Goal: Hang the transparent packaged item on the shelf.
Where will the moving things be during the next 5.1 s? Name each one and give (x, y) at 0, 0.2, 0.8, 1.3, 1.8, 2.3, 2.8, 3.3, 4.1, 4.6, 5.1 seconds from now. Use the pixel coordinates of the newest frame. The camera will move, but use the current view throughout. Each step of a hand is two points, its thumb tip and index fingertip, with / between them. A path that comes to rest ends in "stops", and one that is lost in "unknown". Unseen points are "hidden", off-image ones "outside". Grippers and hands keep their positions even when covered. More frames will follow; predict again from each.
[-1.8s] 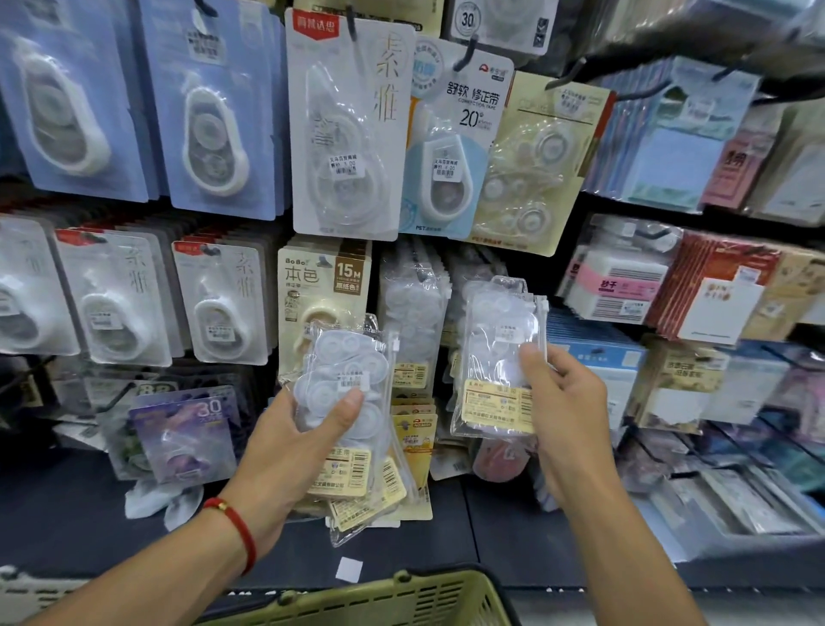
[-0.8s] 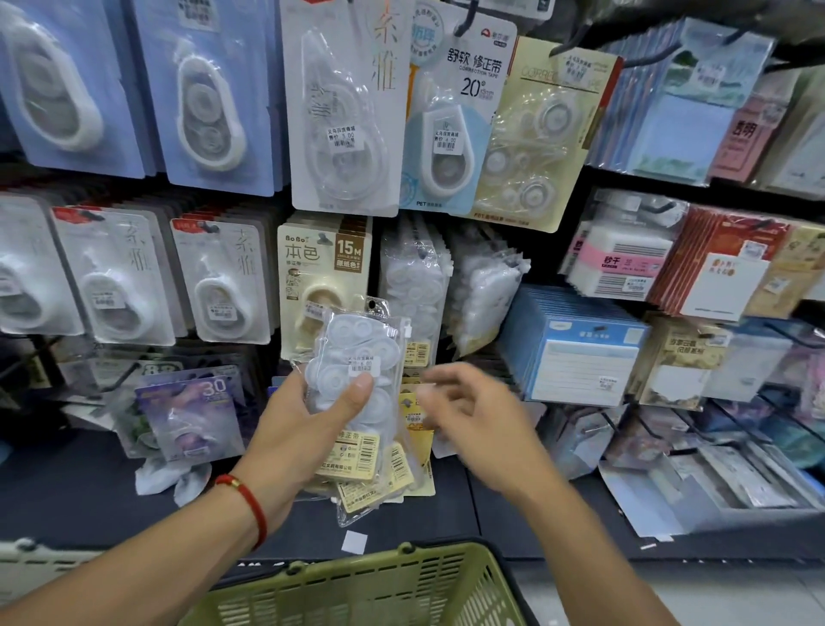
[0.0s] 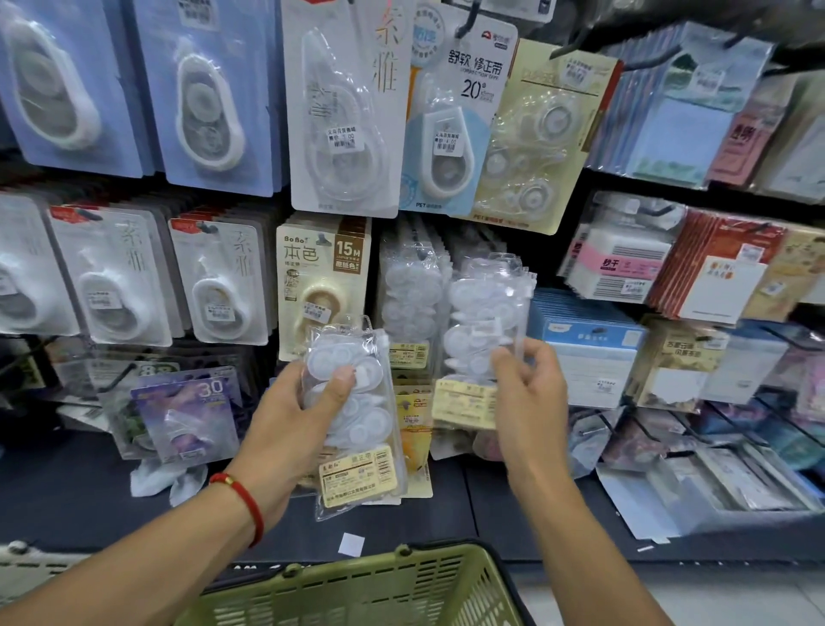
clear correction tape pack with yellow label: (480, 348) (510, 339) (499, 306) (499, 306) hidden hidden hidden hidden hidden hidden hidden
clear correction tape pack with yellow label: (352, 419) (352, 419) (354, 419) (444, 374) (509, 342) (493, 315) hidden hidden hidden hidden hidden
clear correction tape pack with yellow label: hidden hidden hidden (341, 400) (344, 403) (355, 404) (488, 341) (504, 339) (478, 276) (472, 304) (472, 304)
left hand: (349, 370)/(347, 357) (352, 372)/(345, 359) (360, 377)/(351, 359) (356, 367)/(343, 350) (351, 369)/(344, 356) (347, 383)/(354, 358) (376, 414)/(381, 370) (358, 415)/(375, 376) (323, 399)/(344, 326) (301, 538)/(334, 483) outside
right hand: (497, 346)/(495, 350) (533, 336)/(527, 339) (465, 362)/(469, 353) (453, 358)/(450, 365) (536, 327)/(513, 349) (484, 359)/(479, 347) (515, 342)/(495, 367) (536, 339)/(518, 360) (464, 352)/(457, 298) (416, 524)/(413, 524) outside

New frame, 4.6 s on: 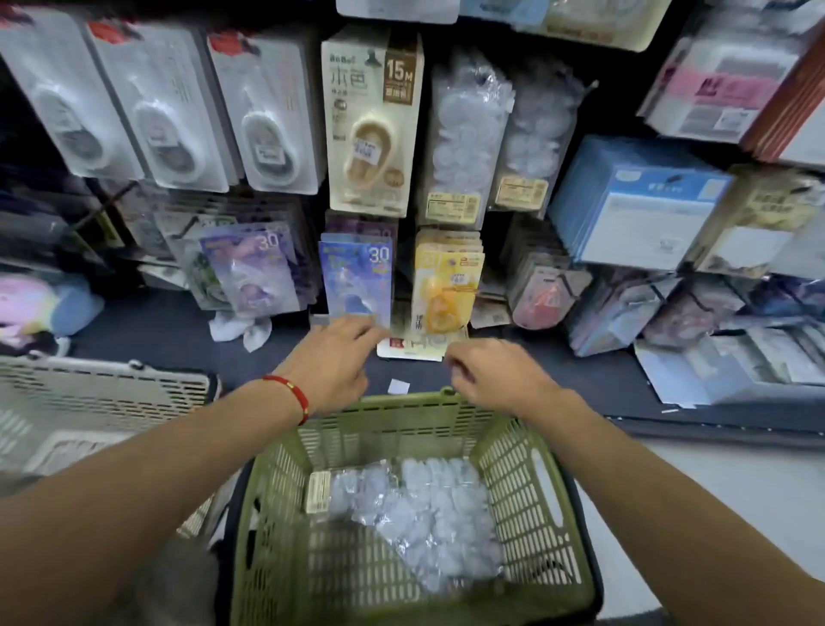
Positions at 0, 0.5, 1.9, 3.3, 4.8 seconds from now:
clear correction tape pack with yellow label: hidden hidden hidden (421, 530) (479, 324)
clear correction tape pack with yellow label: (462, 516) (462, 516) (455, 495) (360, 513) hidden
clear correction tape pack with yellow label: hidden hidden (368, 510) (318, 488) hidden
left hand: (359, 368)/(386, 328) (340, 537)/(356, 527) (367, 514)/(367, 514) (347, 513)/(336, 509) (478, 348)/(471, 296)
right hand: (459, 365)/(456, 367) (457, 489)/(439, 462) (466, 491)/(444, 460) (447, 528)/(453, 498) (470, 295)/(499, 221)

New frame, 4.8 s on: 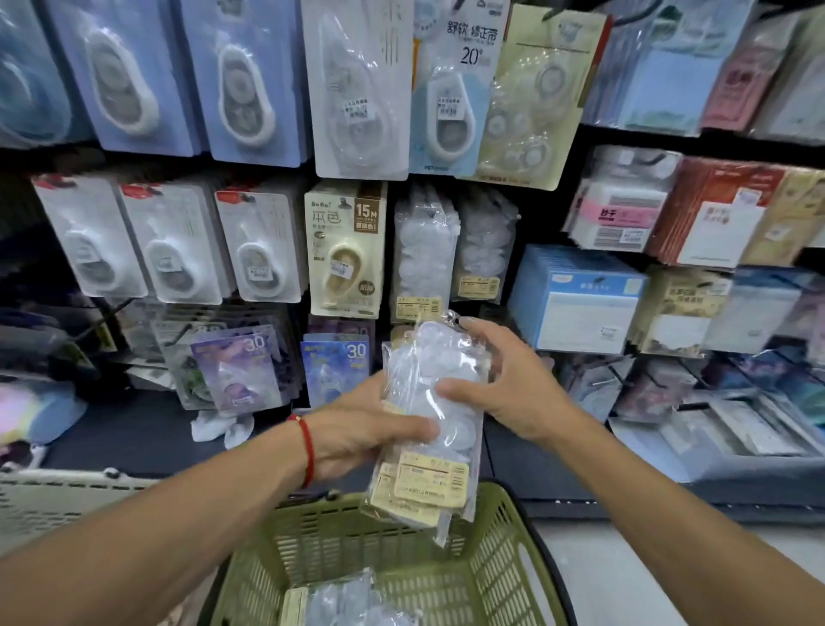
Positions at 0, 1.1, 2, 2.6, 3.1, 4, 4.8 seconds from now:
clear correction tape pack with yellow label: (441, 413) (509, 284) (511, 279) (484, 256) hidden hidden hidden
clear correction tape pack with yellow label: hidden (387, 360) (392, 369) (389, 368) (500, 289) (487, 251) hidden
clear correction tape pack with yellow label: hidden (361, 263) (371, 268) (372, 266) (368, 310) (388, 321) (494, 267)
clear correction tape pack with yellow label: hidden hidden hidden hidden hidden (361, 317) (385, 368)
left hand: (440, 435)/(436, 386) (394, 328)/(386, 304) (402, 340)/(392, 313) (402, 334)/(385, 307) (374, 304)/(371, 295) (398, 330)/(389, 303) (387, 355)/(385, 303)
right hand: (430, 387)/(454, 319) (542, 265)/(532, 266) (537, 260)/(524, 262) (403, 351)/(404, 351) (514, 277)/(509, 285) (439, 325)/(432, 328) (525, 283)/(510, 269)

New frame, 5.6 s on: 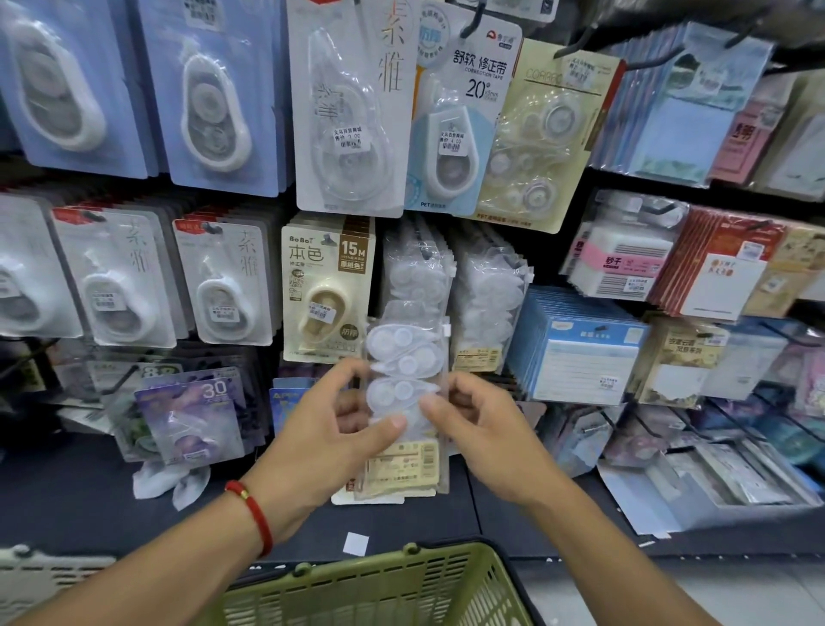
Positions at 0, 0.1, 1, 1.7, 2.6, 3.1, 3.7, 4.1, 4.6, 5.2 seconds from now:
clear correction tape pack with yellow label: (405, 403) (436, 380) (486, 301) stops
left hand: (402, 422)/(394, 375) (398, 420)/(391, 382) (352, 409)/(369, 359) (305, 471)/(329, 435) outside outside outside outside outside outside
right hand: (425, 394)/(419, 397) (455, 364)/(445, 373) (495, 362)/(501, 326) (429, 420)/(417, 408) outside outside outside outside outside outside

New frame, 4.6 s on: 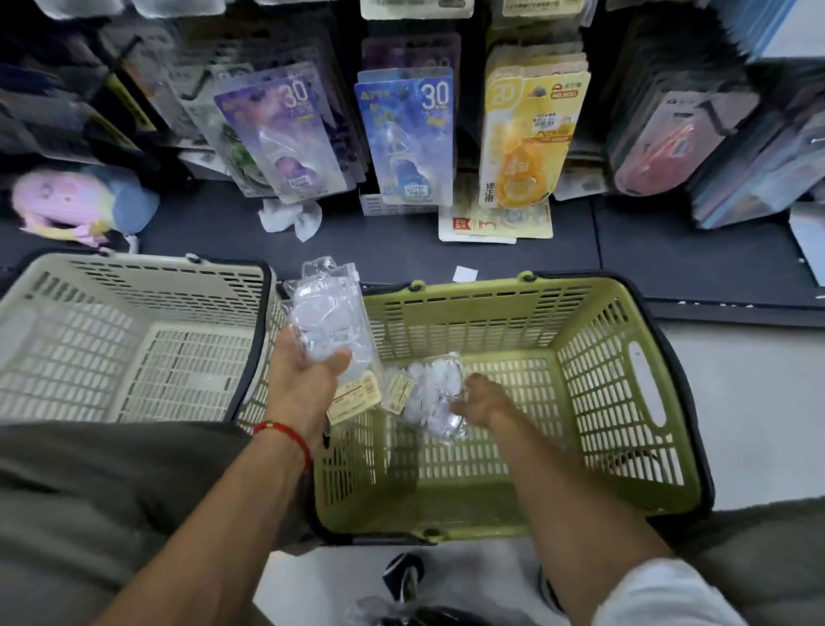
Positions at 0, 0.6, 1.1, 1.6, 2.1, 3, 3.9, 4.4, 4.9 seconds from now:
clear correction tape pack with yellow label: hidden (416, 384) (416, 384) (423, 388) (573, 410) hidden outside hidden hidden
clear correction tape pack with yellow label: (429, 395) (460, 372) (369, 348) (348, 346) (414, 342) (571, 139) (530, 62) (545, 39) outside
clear correction tape pack with yellow label: (335, 342) (355, 354) hidden hidden hidden hidden hidden hidden outside
left hand: (349, 355)/(331, 322) (348, 354)/(351, 324) (371, 361)/(355, 335) (350, 358)/(335, 330) (415, 341)/(396, 314) outside outside outside outside
right hand: (448, 405)/(465, 387) (461, 342)/(459, 332) (434, 326)/(432, 345) (447, 408)/(442, 377) (553, 332)/(571, 326) outside outside outside/(575, 11) outside

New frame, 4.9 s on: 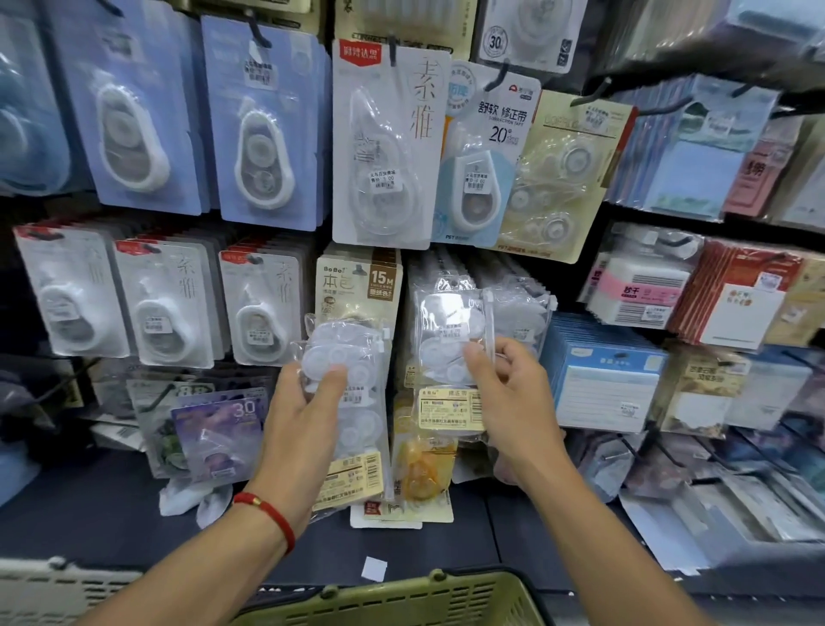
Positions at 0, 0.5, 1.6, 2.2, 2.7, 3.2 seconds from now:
clear correction tape pack with yellow label: (451, 361) (441, 339) stops
clear correction tape pack with yellow label: (346, 416) (367, 418) (528, 370) hidden hidden hidden
clear correction tape pack with yellow label: hidden hidden (390, 408) (523, 372) (524, 362) (516, 345)
left hand: (336, 358)/(338, 348) (365, 365)/(360, 357) (391, 425)/(383, 382) (421, 445)/(427, 384) (383, 422)/(401, 372) (352, 422)/(368, 347)
right hand: (470, 338)/(464, 347) (413, 410)/(418, 393) (548, 364)/(554, 350) (544, 361)/(530, 383) (548, 360)/(557, 350) (506, 407)/(498, 357)

